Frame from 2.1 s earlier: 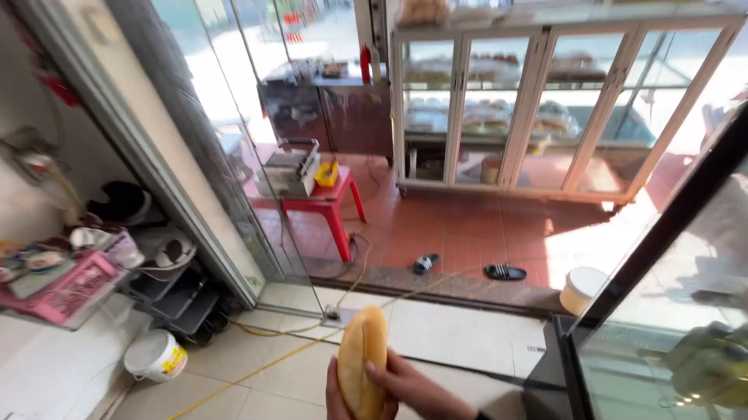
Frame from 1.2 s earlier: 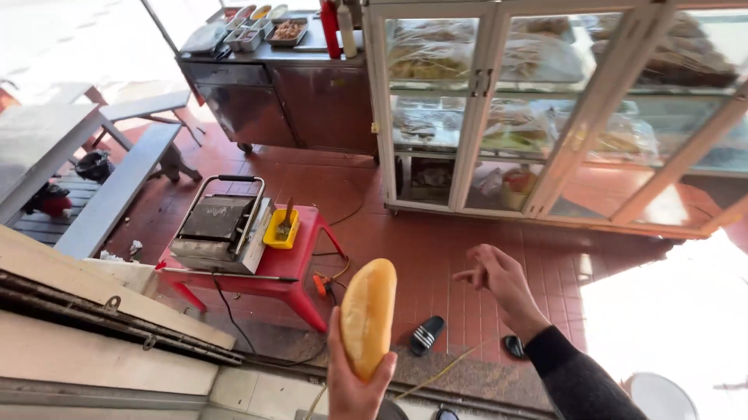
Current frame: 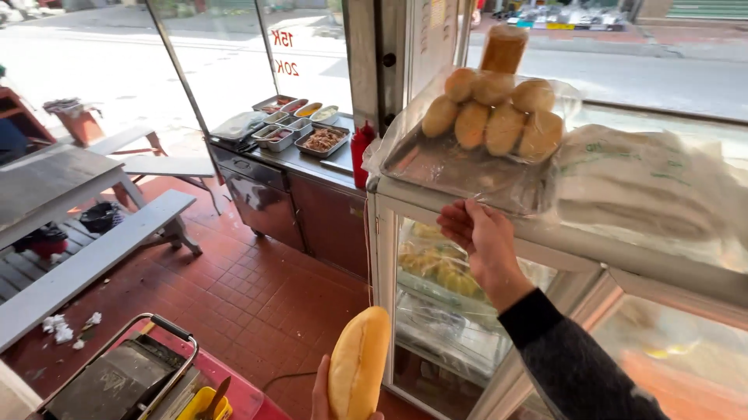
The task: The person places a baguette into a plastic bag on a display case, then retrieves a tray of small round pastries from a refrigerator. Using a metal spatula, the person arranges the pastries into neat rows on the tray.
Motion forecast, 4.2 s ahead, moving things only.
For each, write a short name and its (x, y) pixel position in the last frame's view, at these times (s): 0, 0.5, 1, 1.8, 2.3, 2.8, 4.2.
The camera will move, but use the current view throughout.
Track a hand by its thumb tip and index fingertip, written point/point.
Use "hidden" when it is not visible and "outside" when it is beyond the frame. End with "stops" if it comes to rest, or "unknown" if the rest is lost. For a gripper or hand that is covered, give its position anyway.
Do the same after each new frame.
golden baguette: (358, 364) (448, 214) (499, 151) (510, 155) stops
clear plastic bag: (470, 142) (464, 128) (466, 126) (467, 154) (459, 163) (472, 161) (489, 149)
left hand: (384, 409)/(323, 359) (461, 241)/(428, 193) (514, 190)/(496, 143) (375, 194)/(389, 175) (370, 206)/(371, 206) (369, 182)/(369, 184) (402, 151)/(400, 128)
right hand: (469, 201)/(455, 206) (527, 85)/(511, 92) (521, 112)/(507, 123) (513, 240)/(517, 233) (519, 216)/(521, 238) (553, 198)/(547, 207) (533, 208)/(584, 178)

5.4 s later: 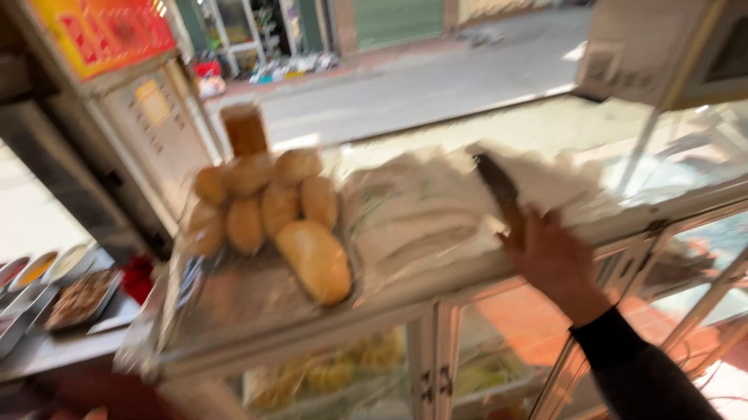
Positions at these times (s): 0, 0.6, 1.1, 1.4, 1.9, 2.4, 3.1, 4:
wooden-handled cleaver knife: (505, 198) (664, 273) outside hidden hidden hidden hidden hidden
left hand: (106, 409)/(71, 370) (317, 169)/(335, 171) outside unknown
right hand: (498, 237)/(529, 208) (633, 388)/(630, 358) outside unknown

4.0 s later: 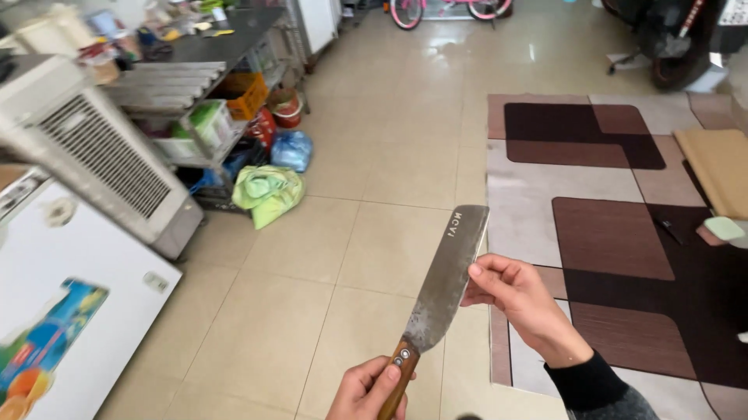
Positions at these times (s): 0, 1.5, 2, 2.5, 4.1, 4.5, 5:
wooden-handled cleaver knife: (434, 306) (329, 17) outside outside (147, 66) (154, 67) (154, 67)
left hand: (400, 366)/(417, 384) (311, 22)/(317, 30) outside/(294, 5) outside/(259, 0) (167, 57)/(154, 56) outside outside
right hand: (470, 270)/(467, 283) (341, 6)/(343, 10) outside outside (244, 24)/(246, 29) outside/(223, 11) outside

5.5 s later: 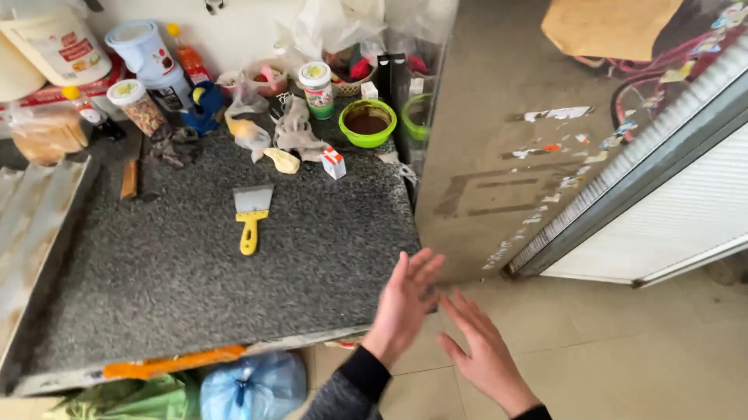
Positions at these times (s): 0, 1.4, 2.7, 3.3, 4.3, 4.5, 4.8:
stainless steel cabinet door: (549, 134) (537, 184) outside outside outside outside (731, 202)
left hand: (403, 255)/(432, 251) (437, 234)/(420, 233) outside outside (528, 237)/(530, 240) (495, 174)/(501, 186) (484, 137)/(480, 154)
right hand: (440, 338)/(443, 299) (537, 343)/(524, 312) outside outside (665, 355)/(716, 326) (661, 343)/(724, 321) (646, 317)/(659, 300)

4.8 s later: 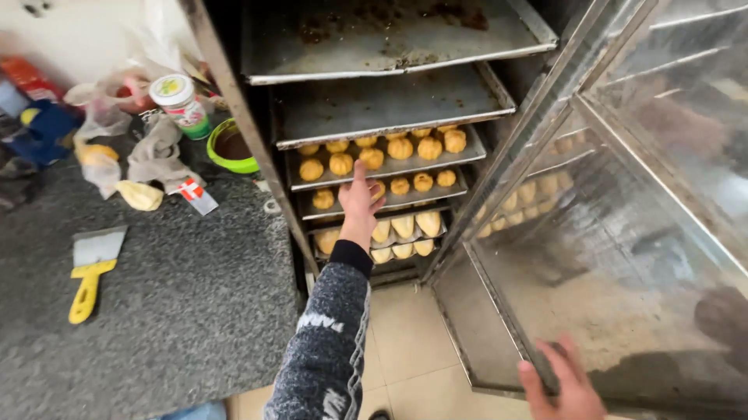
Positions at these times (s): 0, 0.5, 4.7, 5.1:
yellow-handled metal scraper: (93, 268) (93, 268) (218, 397) (212, 334)
baking tray of small round pastries: (383, 154) (390, 168) (42, 357) (42, 357)
left hand: (358, 160)/(363, 177) (378, 203)/(376, 198) unknown
right hand: (523, 365)/(540, 341) (515, 352)/(512, 333) outside (194, 419)/(214, 364)

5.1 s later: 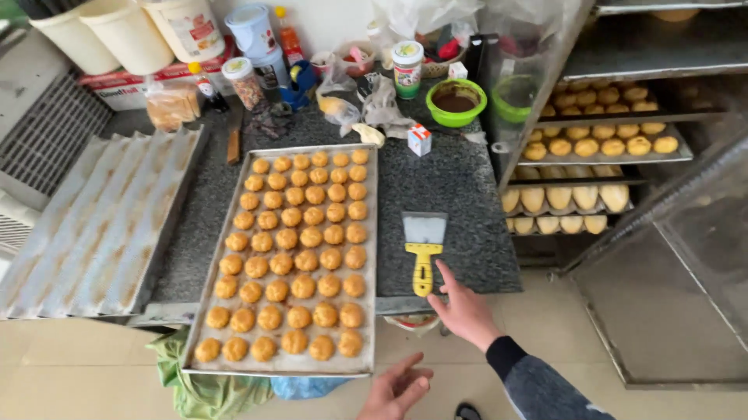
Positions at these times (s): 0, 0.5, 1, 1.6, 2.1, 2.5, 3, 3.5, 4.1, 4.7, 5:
yellow-handled metal scraper: (423, 249) (423, 249) (423, 249) (423, 249) (423, 249) (423, 249) (423, 249) (423, 249) (432, 230) (430, 256) (422, 270)
stainless steel cabinet door: (672, 280) outside outside outside (676, 109) (666, 82) (642, 54) (638, 60) (596, 116) stops
left hand: (425, 382)/(422, 357) (528, 323)/(525, 314) (573, 316)/(570, 315) (451, 309)/(447, 298) (422, 291)/(421, 284) (521, 196)/(514, 194) (509, 165)/(496, 156) (490, 145)/(493, 154) (448, 230)/(423, 210) (426, 268)/(414, 236) (415, 279)/(416, 255)
right hand: (433, 296)/(444, 261) outside outside (591, 166)/(686, 130) (547, 200)/(557, 187) (576, 118)/(551, 164) (572, 107)/(545, 156) (575, 113)/(546, 159) (537, 173)/(524, 181) (467, 193)/(461, 197) (433, 206)/(446, 218)

